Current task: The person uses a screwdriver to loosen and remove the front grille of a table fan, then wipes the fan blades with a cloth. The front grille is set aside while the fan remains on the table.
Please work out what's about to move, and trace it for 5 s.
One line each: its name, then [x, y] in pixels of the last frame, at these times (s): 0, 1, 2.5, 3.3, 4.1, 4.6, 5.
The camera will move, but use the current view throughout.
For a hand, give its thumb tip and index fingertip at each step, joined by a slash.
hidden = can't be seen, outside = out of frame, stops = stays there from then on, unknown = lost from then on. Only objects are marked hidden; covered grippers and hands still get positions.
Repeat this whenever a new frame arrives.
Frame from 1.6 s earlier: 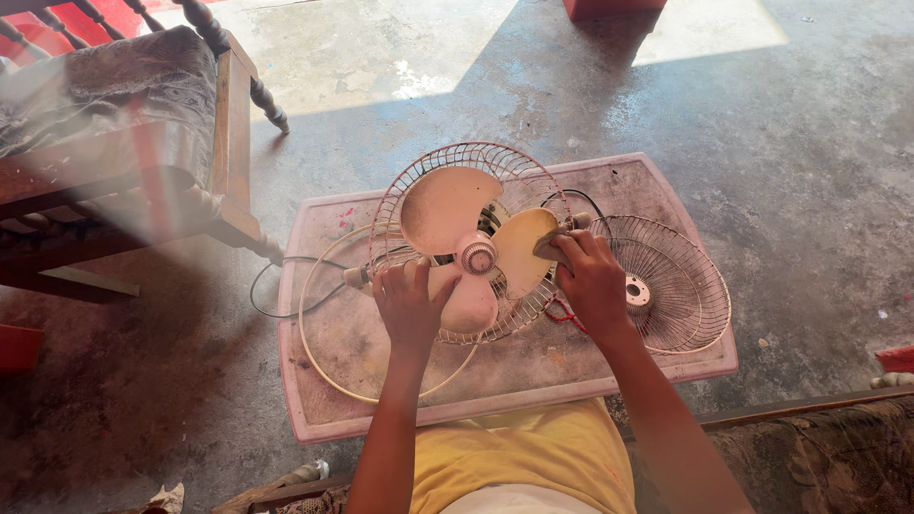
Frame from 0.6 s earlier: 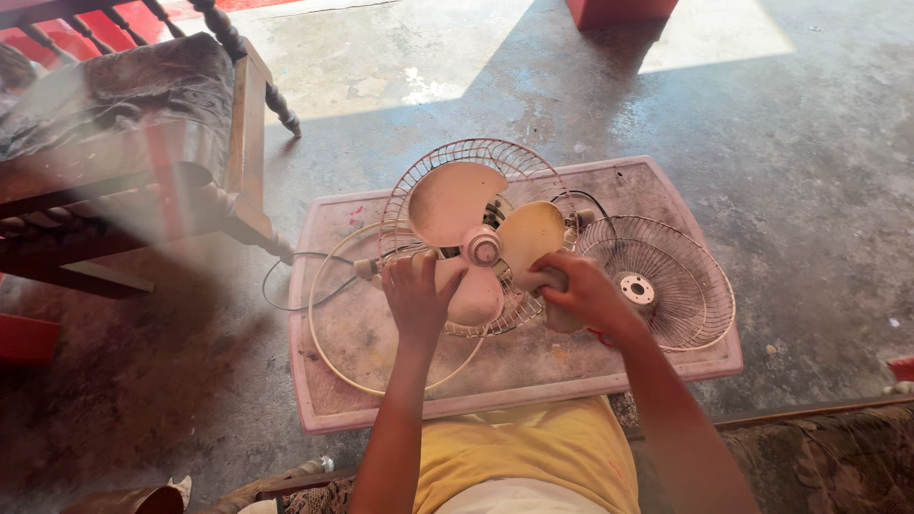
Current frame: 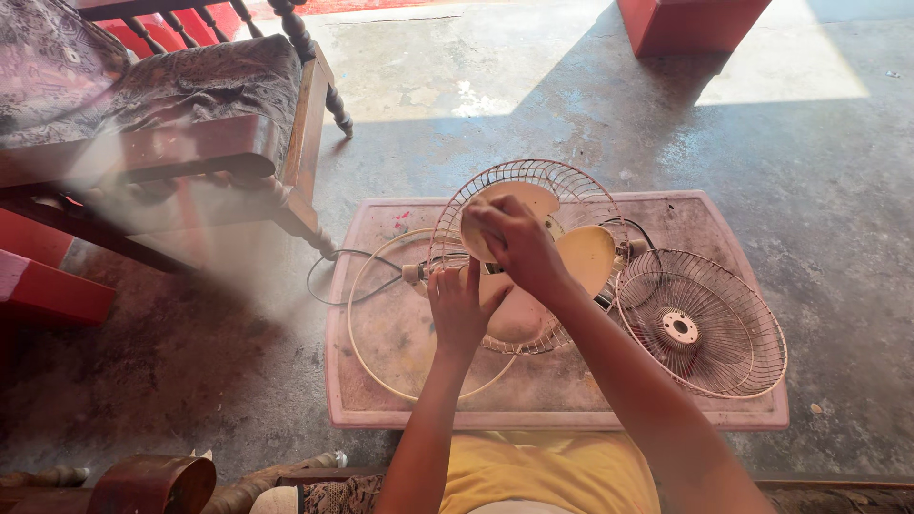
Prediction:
beige cleaning cloth: [478, 231] [468, 237] [462, 248] [524, 214] [517, 283] [539, 289] [568, 287]
left hand: [508, 288]/[473, 254] [480, 267]/[484, 249] [485, 271]/[487, 249] [488, 264]/[491, 244] [467, 270]/[491, 267] [485, 286]/[501, 280] [476, 277]/[489, 275]
right hand: [486, 231]/[471, 209] [485, 249]/[460, 212] [480, 259]/[461, 240] [537, 220]/[525, 209] [539, 311]/[519, 276] [558, 314]/[544, 287] [581, 312]/[571, 293]

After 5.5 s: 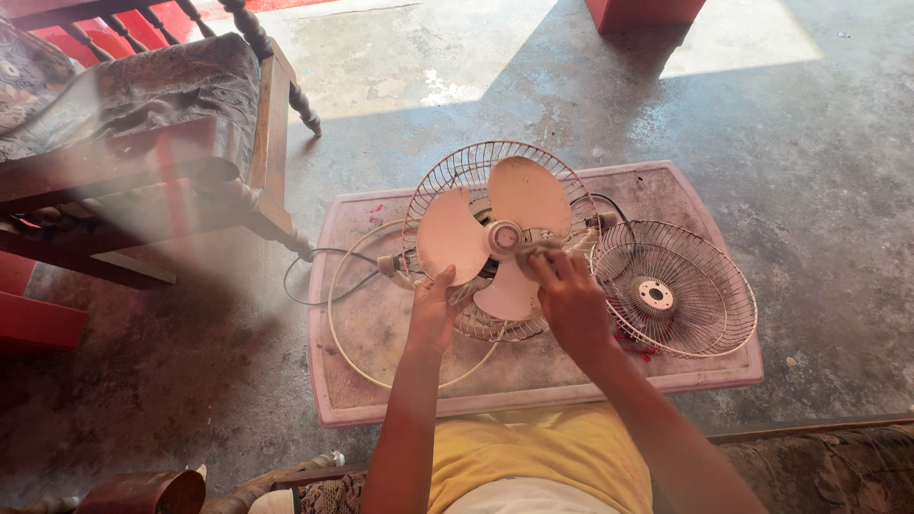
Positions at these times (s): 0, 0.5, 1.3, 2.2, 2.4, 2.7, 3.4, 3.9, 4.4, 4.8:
beige cleaning cloth: [537, 258] [497, 318] [615, 264] [507, 312] [531, 311] [575, 293] [666, 203] [637, 192] stops
left hand: [450, 269]/[459, 266] [448, 266]/[456, 261] [447, 267]/[456, 262] [449, 267]/[457, 266] [449, 269]/[456, 263] [449, 271]/[456, 263] [444, 277]/[451, 264] [482, 311]/[480, 290] [495, 314]/[490, 286] [495, 316]/[489, 286]
right hand: [542, 291]/[533, 262] [512, 338]/[498, 331] [622, 279]/[616, 269] [526, 333]/[513, 323] [549, 327]/[538, 317] [586, 303]/[581, 296] [691, 196]/[697, 187] [731, 275]/[760, 254] [750, 320]/[765, 305] [609, 353]/[608, 356]

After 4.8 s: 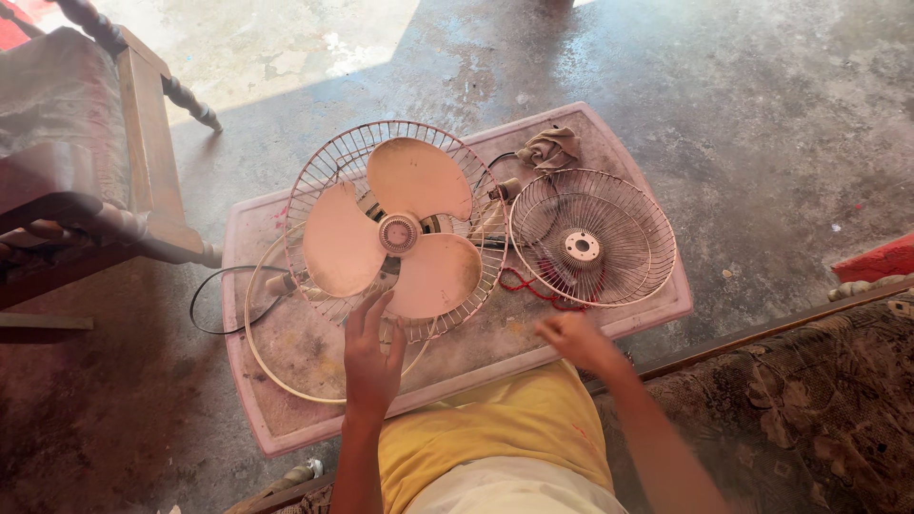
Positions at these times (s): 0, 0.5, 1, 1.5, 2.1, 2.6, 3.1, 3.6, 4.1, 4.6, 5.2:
clear-handled screwdriver: hidden hidden hidden [548, 291] [567, 281] [395, 278] [390, 263] [394, 264] [399, 270] [399, 262] [434, 258]
left hand: [400, 324]/[387, 293] [401, 325]/[388, 295] [401, 325]/[390, 295] [407, 329]/[395, 295] [381, 327]/[379, 306] [366, 278]/[319, 243] [362, 277]/[317, 242] [363, 277]/[316, 241] [362, 277]/[309, 242] stops
right hand: [539, 327]/[542, 328] [545, 308]/[560, 277] [551, 304]/[554, 284] [545, 318]/[548, 297] [600, 292]/[605, 277] [420, 282]/[404, 258] [399, 272]/[400, 246] [396, 272]/[401, 254] [397, 280]/[399, 259] [397, 270]/[404, 248] [444, 261]/[444, 244]

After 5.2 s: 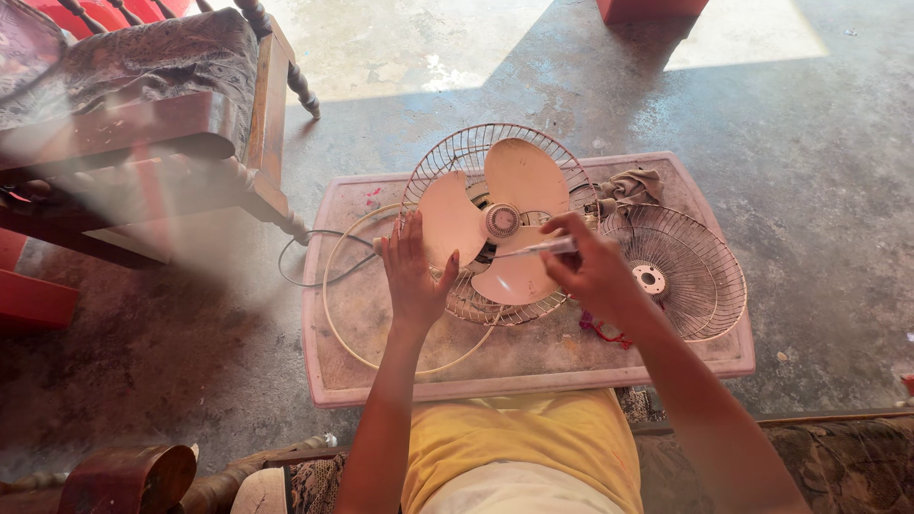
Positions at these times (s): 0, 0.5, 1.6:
clear-handled screwdriver: [537, 248] [598, 247] [582, 256]
left hand: [459, 254]/[417, 214] [452, 246]/[412, 212] [466, 271]/[457, 229]
right hand: [547, 253]/[549, 237] [602, 252]/[608, 239] [587, 260]/[593, 247]

